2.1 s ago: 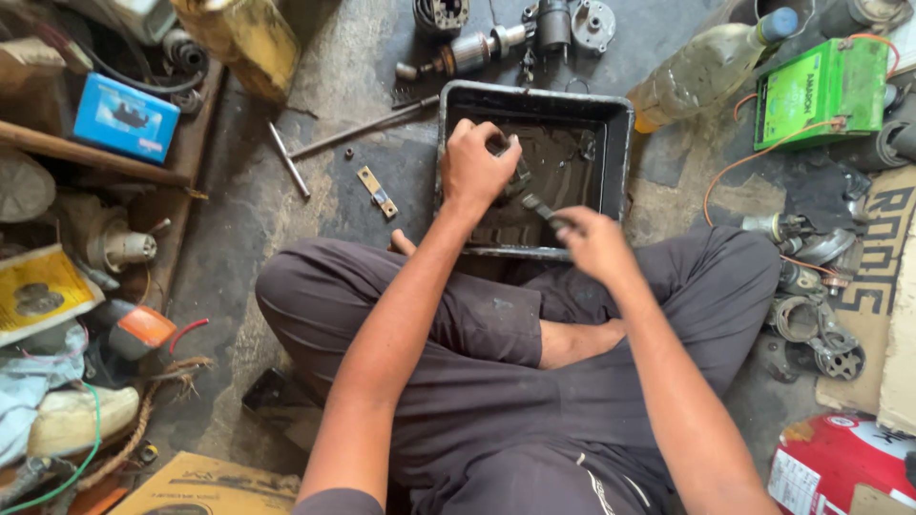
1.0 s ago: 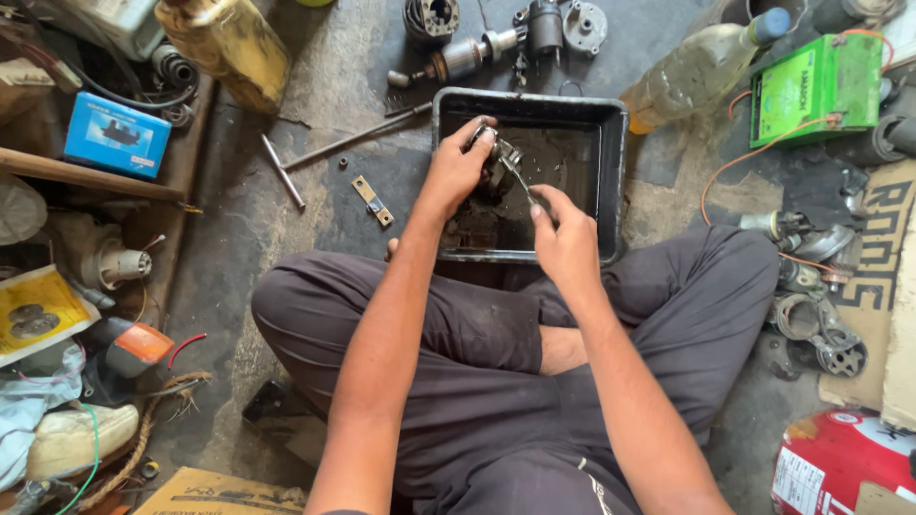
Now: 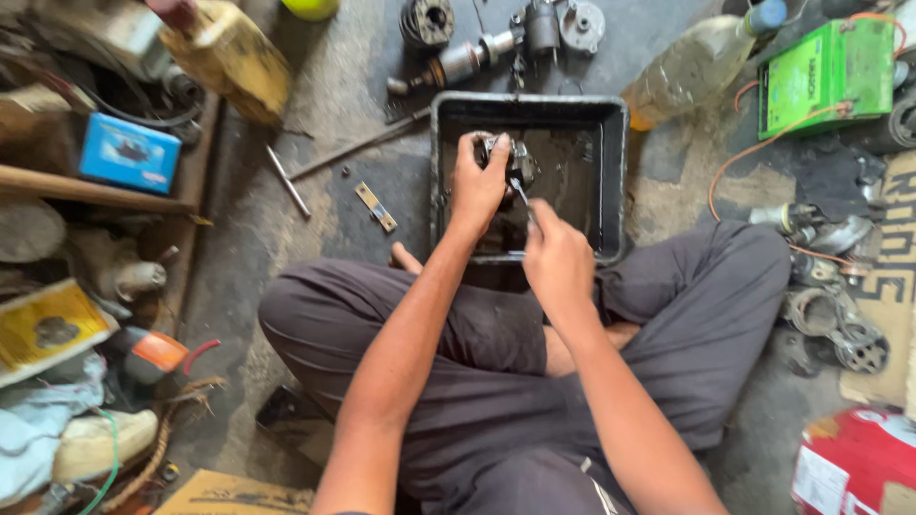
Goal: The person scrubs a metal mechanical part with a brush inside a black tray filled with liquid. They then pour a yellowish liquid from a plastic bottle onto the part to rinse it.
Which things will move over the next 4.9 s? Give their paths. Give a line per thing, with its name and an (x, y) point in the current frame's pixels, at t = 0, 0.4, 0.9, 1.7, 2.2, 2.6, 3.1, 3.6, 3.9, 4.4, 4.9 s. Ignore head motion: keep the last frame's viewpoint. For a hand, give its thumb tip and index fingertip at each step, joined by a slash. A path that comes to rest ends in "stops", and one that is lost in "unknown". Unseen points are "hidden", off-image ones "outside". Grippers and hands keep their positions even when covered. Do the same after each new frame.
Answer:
metal motor housing: (508, 162) (514, 161) (517, 172) (505, 167) (505, 169) (516, 174) (523, 183) (513, 179) stops
small scrubbing brush: (525, 205) (538, 183) (543, 188) (570, 192) (513, 196) (524, 192) (529, 216) (580, 188) (570, 197) (535, 203) (538, 185)
left hand: (506, 136)/(496, 138) (512, 140)/(485, 148) (533, 154)/(496, 159) (485, 138)/(497, 132) (485, 140)/(496, 140) (496, 142)/(504, 152) (494, 155)/(513, 165) (486, 158)/(487, 161) (484, 158)/(484, 160) (494, 161)/(494, 161) (501, 165)/(501, 161)
right hand: (535, 218)/(533, 197) (541, 201)/(542, 179) (549, 198)/(548, 173) (575, 203)/(570, 187) (519, 205)/(516, 178) (531, 219)/(532, 187) (531, 221)/(535, 186) (582, 221)/(582, 199) (576, 208)/(574, 191) (541, 207)/(540, 180) (553, 212)/(551, 190)

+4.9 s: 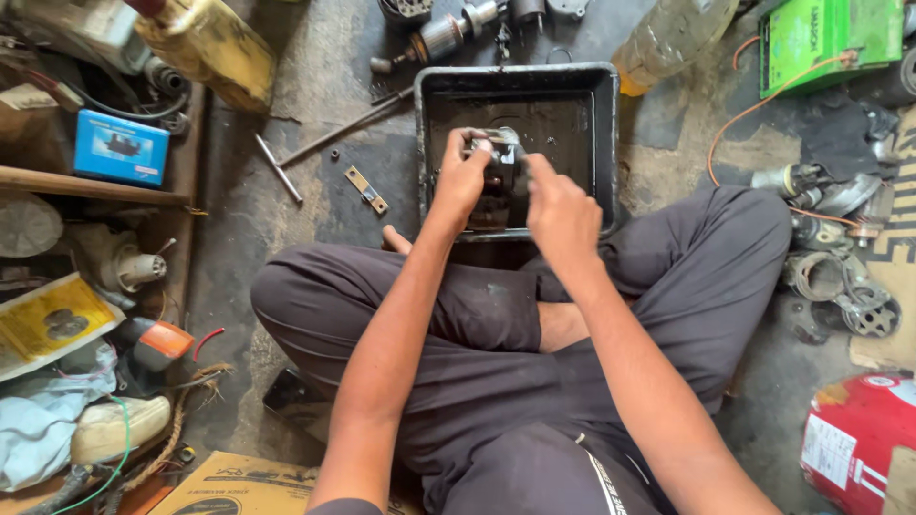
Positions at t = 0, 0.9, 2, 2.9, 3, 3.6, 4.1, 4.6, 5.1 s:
small scrubbing brush: (521, 164) (534, 186) (559, 196) (521, 167) (509, 171) (571, 175) (529, 180) (557, 171) (543, 172)
left hand: (486, 146)/(486, 141) (503, 159)/(488, 136) (503, 153)/(490, 123) (493, 169)/(485, 138) (493, 168)/(485, 134) (477, 172)/(488, 137) (496, 180)/(461, 107) (517, 180)/(474, 119) (519, 179)/(484, 118)
right hand: (538, 191)/(535, 169) (536, 182)/(535, 157) (563, 206)/(562, 188) (527, 180)/(521, 156) (522, 185)/(514, 160) (577, 191)/(570, 174) (547, 197)/(537, 183) (560, 185)/(558, 167) (543, 181)/(544, 163)

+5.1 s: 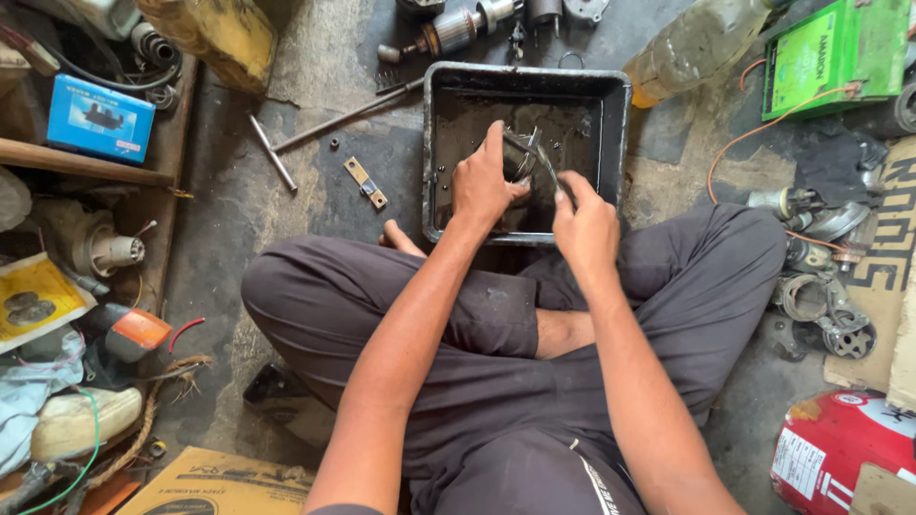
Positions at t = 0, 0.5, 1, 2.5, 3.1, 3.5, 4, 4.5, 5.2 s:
metal motor housing: (517, 156) (508, 145) (526, 156) (544, 160) (531, 165) (534, 137) (503, 151) stops
small scrubbing brush: (554, 177) (534, 191) (541, 160) hidden (555, 203) (551, 198) (542, 200) (569, 175) (522, 178)
left hand: (526, 183)/(495, 119) (520, 172)/(492, 107) (525, 186)/(509, 119) (526, 192)/(547, 133) (538, 199)/(526, 144) (538, 178)/(514, 122) (529, 182)/(484, 151) (518, 178)/(488, 131) (512, 173)/(485, 129)
right hand: (553, 186)/(555, 168) (548, 202)/(547, 188) (543, 168)/(544, 153) (572, 180)/(571, 167) (559, 212)/(555, 195) (556, 209)/(550, 195) (557, 215)/(550, 200) (581, 201)/(580, 178) (533, 193)/(527, 169)

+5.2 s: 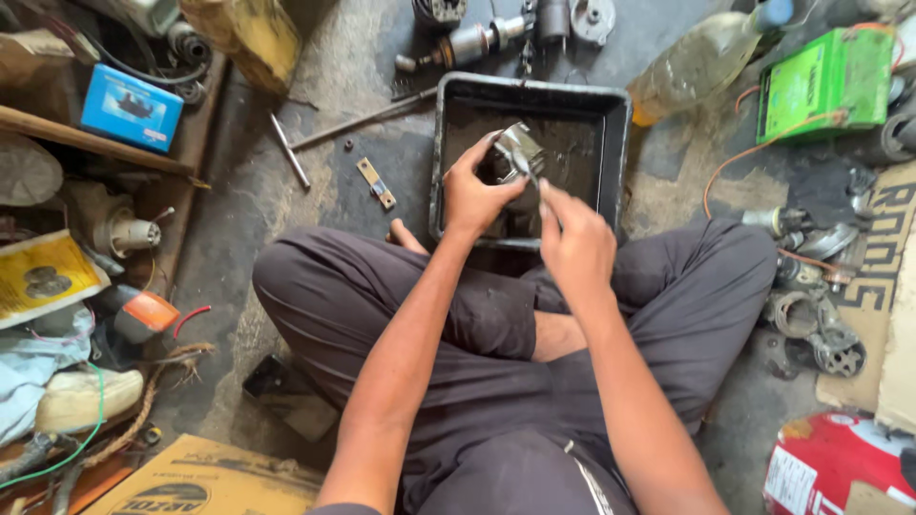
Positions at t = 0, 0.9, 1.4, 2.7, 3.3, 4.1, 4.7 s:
metal motor housing: (511, 156) (505, 165) (511, 174) (514, 173) (513, 167) (523, 169) (526, 160)
small scrubbing brush: (534, 179) (534, 186) (569, 188) (537, 174) (562, 202) (545, 172) (549, 166)
left hand: (522, 176)/(499, 132) (517, 186)/(496, 141) (522, 200)/(491, 145) (525, 201)/(508, 151) (508, 188)/(496, 143) (526, 197)/(514, 142) (525, 191)/(518, 134)
right hand: (543, 194)/(539, 171) (553, 202)/(551, 180) (571, 209)/(570, 192) (548, 198)/(550, 177) (575, 212)/(574, 201) (556, 191)/(556, 176) (560, 192)/(557, 172)

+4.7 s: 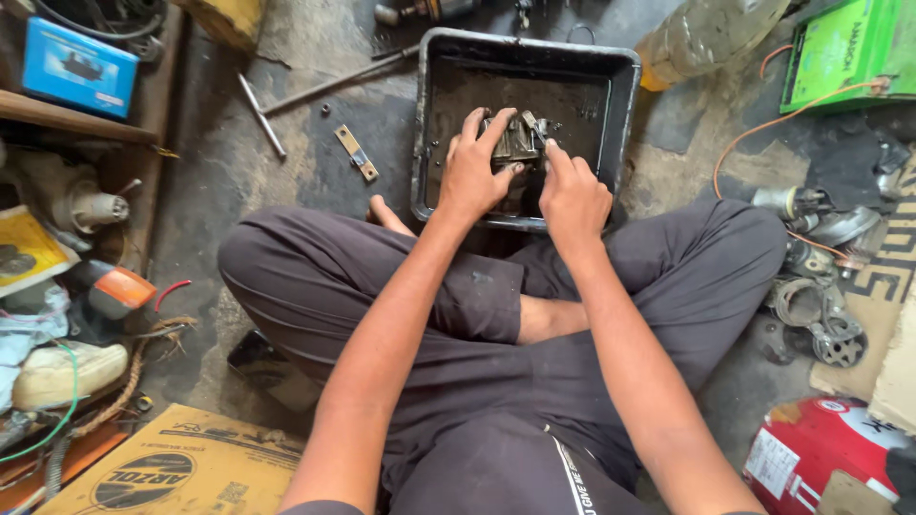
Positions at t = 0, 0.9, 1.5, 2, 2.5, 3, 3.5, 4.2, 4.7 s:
metal motor housing: (520, 139) (521, 146) (521, 144) (522, 131) (521, 145) (511, 163) (512, 171) (518, 160) (524, 156)
small scrubbing brush: (544, 146) (553, 177) (523, 181) (550, 183) (546, 191) (561, 172) (523, 159) (535, 162) (543, 164)
left hand: (518, 173)/(511, 110) (516, 173)/(506, 112) (513, 171)/(513, 121) (507, 166)/(540, 137) (501, 169)/(536, 144) (518, 191)/(490, 133) (506, 190)/(507, 121) (513, 176)/(526, 113) (521, 179)/(510, 102)
right hand: (555, 176)/(553, 154) (560, 188)/(558, 173) (526, 194)/(532, 172) (563, 212)/(560, 192) (574, 214)/(565, 194) (566, 186)/(561, 165) (553, 172)/(541, 154) (557, 168)/(545, 149) (561, 158)/(557, 152)

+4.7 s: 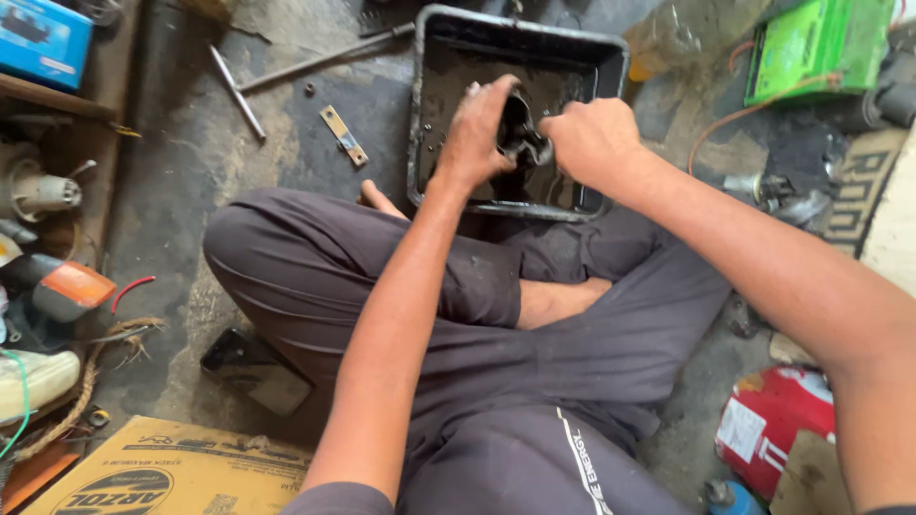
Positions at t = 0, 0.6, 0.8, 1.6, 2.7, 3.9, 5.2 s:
metal motor housing: (521, 132) (523, 132) (517, 128) (511, 123) (517, 121) (497, 111) (524, 106)
left hand: (516, 156)/(511, 75) (516, 162)/(522, 80) (513, 153)/(511, 75) (483, 162)/(501, 100) (486, 157)/(515, 102) (497, 161)/(475, 82) (504, 121)/(525, 88)
right hand: (559, 132)/(554, 127) (557, 138)/(536, 119) (561, 140)/(549, 131) (570, 145)/(563, 137) (560, 158)/(546, 138) (562, 152)/(557, 142) (560, 157)/(558, 149)

